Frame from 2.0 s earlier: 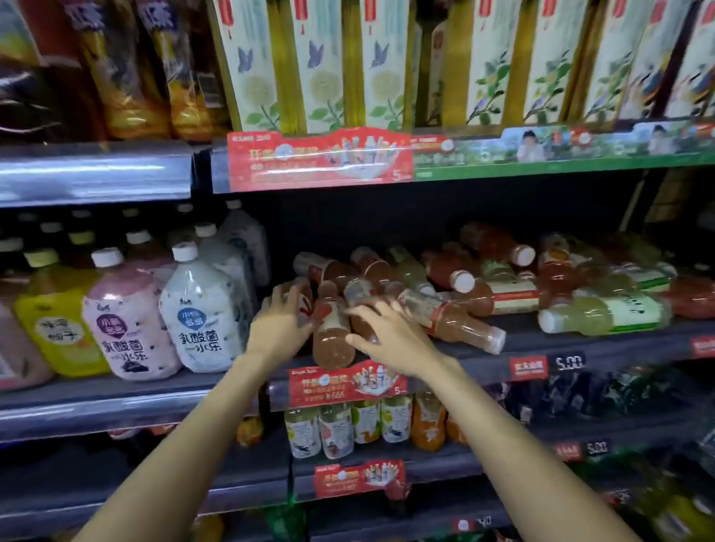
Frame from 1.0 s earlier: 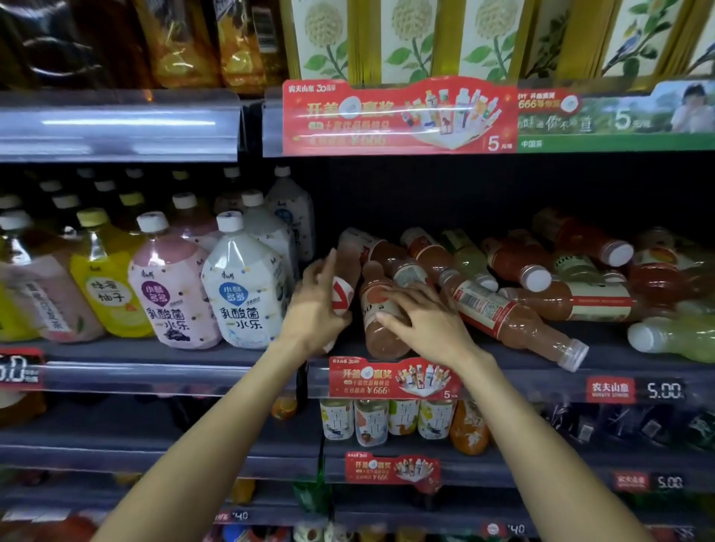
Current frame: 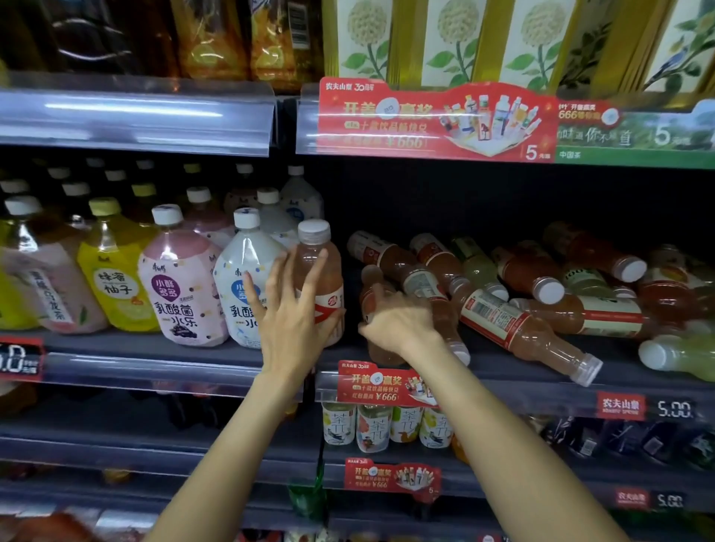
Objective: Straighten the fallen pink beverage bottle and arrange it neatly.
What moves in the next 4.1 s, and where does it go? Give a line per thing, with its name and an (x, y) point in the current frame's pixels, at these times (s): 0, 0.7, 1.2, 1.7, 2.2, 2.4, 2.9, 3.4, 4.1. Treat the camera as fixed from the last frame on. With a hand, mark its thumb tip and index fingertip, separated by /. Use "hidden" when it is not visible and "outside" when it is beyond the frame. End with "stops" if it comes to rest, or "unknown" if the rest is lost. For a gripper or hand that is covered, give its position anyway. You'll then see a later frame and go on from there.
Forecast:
pink drink bottle with white label: (317, 282) (320, 283) (320, 282) (337, 281) (343, 281) (342, 281) (335, 281) (328, 274) (322, 271)
pink C100 bottle: (380, 316) (376, 264) (359, 261) (356, 229) stops
pink C100 bottle: (436, 311) (436, 311) (436, 311) (437, 311) (444, 323) (442, 314) (403, 299) (390, 275) (393, 272)
pink drink bottle with white label: (380, 254) (380, 254) (380, 254) (380, 254) (380, 254) (380, 254) hidden hidden (397, 266)
left hand: (336, 308)/(316, 248) (325, 299)/(324, 249) (327, 299)/(323, 248) (338, 294)/(330, 250) (365, 300)/(325, 243) (364, 300)/(323, 243) (355, 300)/(314, 242) (372, 307)/(329, 242) (373, 306)/(382, 276)
right hand: (359, 318)/(377, 281) (354, 303)/(390, 255) (353, 288)/(372, 258) (436, 304)/(427, 288) (449, 339)/(421, 329) (416, 318)/(421, 270) (385, 316)/(408, 256) (384, 301)/(395, 262) (407, 293)/(403, 272)

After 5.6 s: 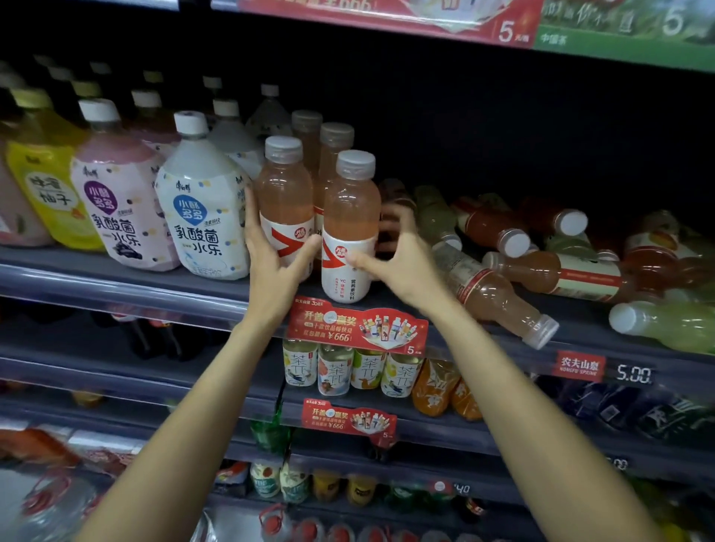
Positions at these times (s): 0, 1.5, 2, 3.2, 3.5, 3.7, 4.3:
pink drink bottle with white label: (395, 196) hidden hidden (417, 209) (417, 203) (403, 197) (406, 183)
green C100 bottle: (436, 217) (436, 217) (436, 217) hidden hidden hidden (409, 223)
pink C100 bottle: (487, 293) (499, 282) (520, 284) stops
left hand: (320, 233)/(250, 188) (360, 237)/(324, 193) (361, 241)/(311, 190) (358, 243)/(313, 191) stops
right hand: (344, 255)/(378, 206) (420, 243)/(409, 213) (395, 242)/(404, 214) (380, 168)/(397, 168) (393, 232)/(416, 194) (385, 217)/(404, 197) (404, 253)/(418, 217)

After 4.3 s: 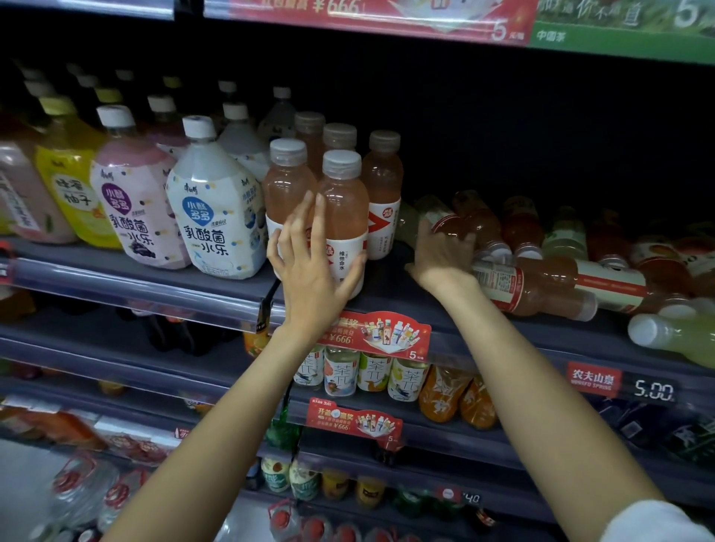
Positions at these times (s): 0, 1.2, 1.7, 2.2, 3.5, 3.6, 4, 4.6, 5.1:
green C100 bottle: (411, 226) (415, 221) (393, 221) (389, 148) stops
pink C100 bottle: (520, 289) (520, 289) (520, 289) (516, 288) (427, 234) (417, 232) (398, 223) stops
red C100 bottle: (445, 219) (445, 219) (445, 219) (445, 219) (445, 219) (445, 219) (445, 219) (452, 231) (484, 236)
left hand: (360, 247)/(316, 196) (361, 246)/(316, 196) (363, 246)/(315, 194) (389, 254)/(369, 224) (389, 249)/(364, 211) (360, 244)/(318, 204) (362, 251)/(307, 207) (410, 263)/(379, 208) (406, 262)/(377, 209)
right hand: (411, 255)/(426, 219) (405, 168)/(430, 157) (385, 241)/(415, 191) (483, 281)/(495, 240) (423, 276)/(448, 227) (412, 273)/(439, 225) (375, 266)/(421, 230) (456, 266)/(480, 239) (503, 221)/(532, 192)

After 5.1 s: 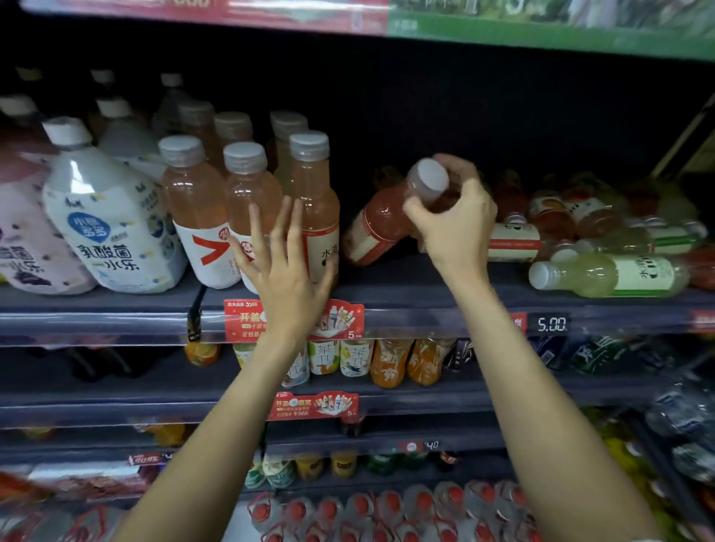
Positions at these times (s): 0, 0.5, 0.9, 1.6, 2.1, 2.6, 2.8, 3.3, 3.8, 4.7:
red C100 bottle: (389, 216) (368, 203) (349, 181) (342, 121) stops
pink C100 bottle: (508, 242) (508, 242) (508, 242) (489, 242) (438, 219) (366, 202) (362, 199) stops
pink C100 bottle: (403, 199) (403, 199) (403, 199) (403, 199) (403, 199) (403, 199) (403, 199) (403, 197) (454, 239) (394, 183)
left hand: (330, 247)/(290, 200) (342, 244)/(303, 190) (325, 246)/(294, 193) (328, 244)/(296, 198) (329, 244)/(298, 196) (327, 245)/(298, 195) (327, 246)/(298, 196) (329, 246)/(298, 198) (440, 265)/(441, 213) (382, 236)/(367, 184)
right hand: (408, 198)/(431, 167) (354, 230)/(386, 175) (337, 213)/(363, 166) (483, 260)/(464, 216) (409, 242)/(423, 183) (355, 239)/(379, 199) (364, 243)/(371, 201) (402, 229)/(413, 199) (472, 246)/(489, 218) (385, 224)/(410, 185)

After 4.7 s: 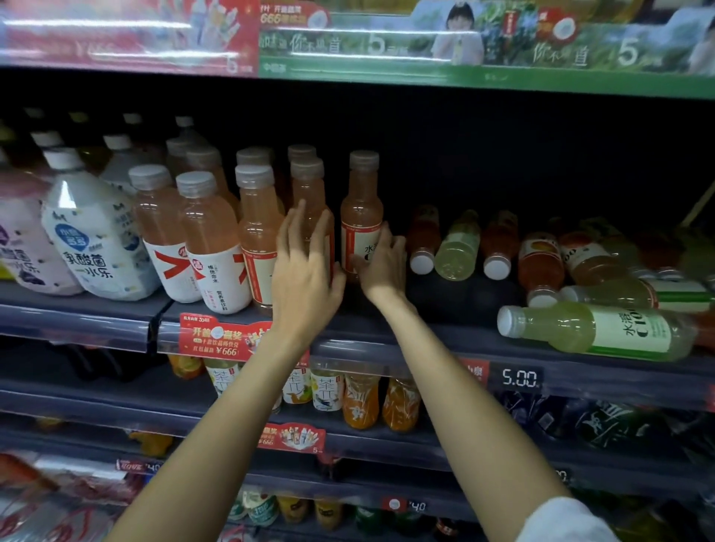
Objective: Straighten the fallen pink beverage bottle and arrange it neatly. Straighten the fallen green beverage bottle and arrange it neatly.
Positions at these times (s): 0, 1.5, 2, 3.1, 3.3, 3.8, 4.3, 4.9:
pink C100 bottle: (362, 216) (347, 158) stops
red C100 bottle: (423, 237) (427, 277) (382, 247) (365, 225) stops
green C100 bottle: (598, 330) (598, 330) (598, 330) (598, 330) (585, 328) (552, 287) (429, 252) (359, 252)
left hand: (333, 265)/(319, 214) (418, 299)/(425, 246) (393, 256)/(363, 207) (422, 282)/(424, 245) (522, 340)/(500, 289) (576, 272)/(551, 250) (426, 262)/(418, 225) (376, 292)/(344, 236)
right hand: (353, 255)/(383, 219) (454, 313)/(465, 269) (382, 294)/(407, 240) (426, 309)/(426, 268) (539, 337)/(542, 288) (548, 329)/(581, 265) (413, 268)/(435, 239) (398, 266)/(398, 247)

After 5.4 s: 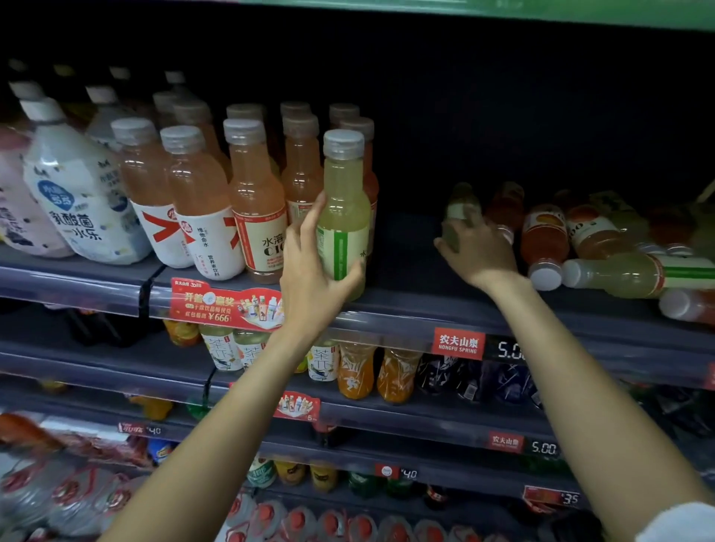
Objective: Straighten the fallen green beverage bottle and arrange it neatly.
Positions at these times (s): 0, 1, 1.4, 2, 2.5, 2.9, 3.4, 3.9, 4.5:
green C100 bottle: (343, 215) (324, 211) stops
green C100 bottle: (460, 216) (416, 202) (389, 184) (428, 156) stops
red C100 bottle: (545, 242) (545, 242) (545, 242) (544, 234) (544, 243) (486, 233) (420, 194) (411, 191) (409, 194)
red C100 bottle: (505, 211) (505, 211) (505, 211) (505, 211) (505, 211) (505, 211) (505, 211) (505, 211) (508, 236)
left hand: (364, 259)/(318, 193) (340, 250)/(291, 190) (341, 248)/(288, 192) (456, 269)/(459, 247) (532, 286)/(514, 248) (479, 214)/(460, 176) (408, 255)/(415, 192) (406, 250)/(398, 189) (475, 267)/(485, 226)
right hand: (437, 241)/(445, 227) (398, 226)/(432, 197) (390, 213)/(409, 191) (514, 277)/(531, 254) (561, 291)/(550, 246) (468, 275)/(497, 213) (419, 237)/(433, 202) (463, 252)/(455, 225) (498, 280)/(491, 255)

